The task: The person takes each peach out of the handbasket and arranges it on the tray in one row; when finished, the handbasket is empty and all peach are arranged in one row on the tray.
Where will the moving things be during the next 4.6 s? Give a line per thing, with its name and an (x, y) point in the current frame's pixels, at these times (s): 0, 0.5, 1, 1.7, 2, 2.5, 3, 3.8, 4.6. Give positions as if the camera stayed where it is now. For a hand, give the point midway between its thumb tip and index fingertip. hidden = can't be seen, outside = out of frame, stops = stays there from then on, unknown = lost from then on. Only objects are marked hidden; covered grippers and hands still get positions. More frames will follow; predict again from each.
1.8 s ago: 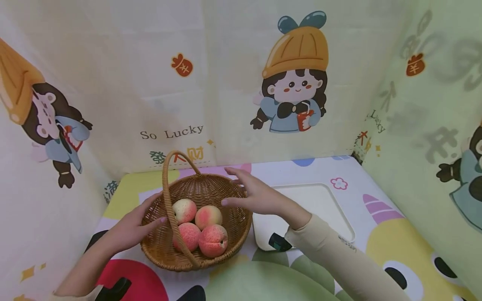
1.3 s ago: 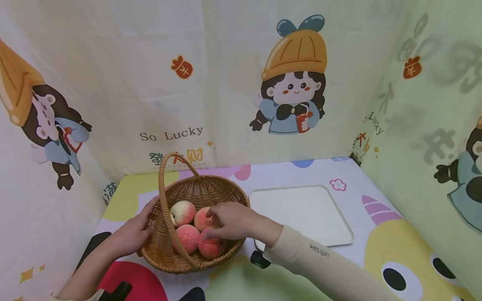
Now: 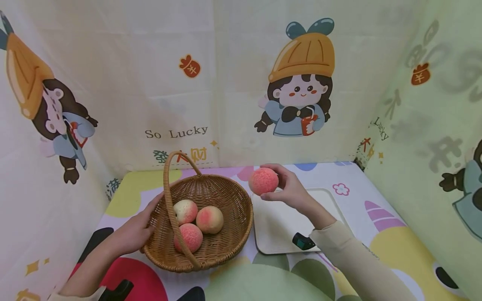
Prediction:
red-pink peach: (264, 181) (271, 211) (269, 213) (264, 215) stops
yellow peach with pink blush: (209, 220) (209, 220) (209, 220) (209, 220) (209, 220) (209, 220) (208, 219) (212, 203) (275, 183)
right hand: (260, 184) (270, 213) (270, 215) (257, 188) (229, 172) (197, 192) (204, 218) (208, 206) (275, 181)

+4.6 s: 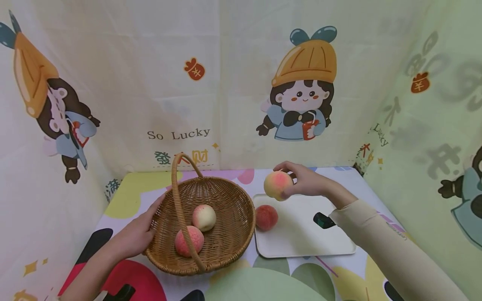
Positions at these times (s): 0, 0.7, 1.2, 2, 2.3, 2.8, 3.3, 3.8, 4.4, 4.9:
yellow peach with pink blush: (278, 186) (294, 214) stops
cream and pink peach: (203, 217) (203, 217) (203, 217) (203, 217) (203, 217) (208, 220) (210, 220) (218, 204) (282, 186) (319, 207)
right hand: (277, 185) (294, 215) (291, 216) (210, 175) (199, 195) (201, 217) (204, 219) (211, 199) (281, 187) (320, 208)

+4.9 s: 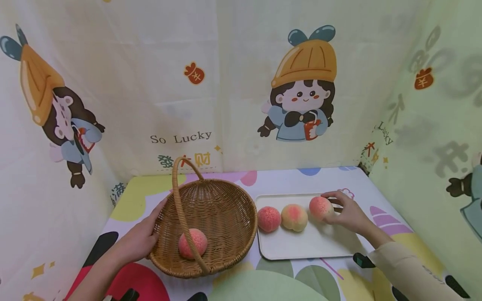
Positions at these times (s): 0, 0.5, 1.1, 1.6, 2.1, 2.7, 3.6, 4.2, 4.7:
cream and pink peach: (321, 208) (320, 218) stops
red-pink peach: (193, 243) (193, 243) (193, 243) (193, 243) (193, 243) (192, 247) (267, 184) (343, 211) (340, 218)
right hand: (324, 209) (321, 219) (294, 186) (207, 177) (189, 233) (193, 251) (267, 182) (344, 209) (342, 220)

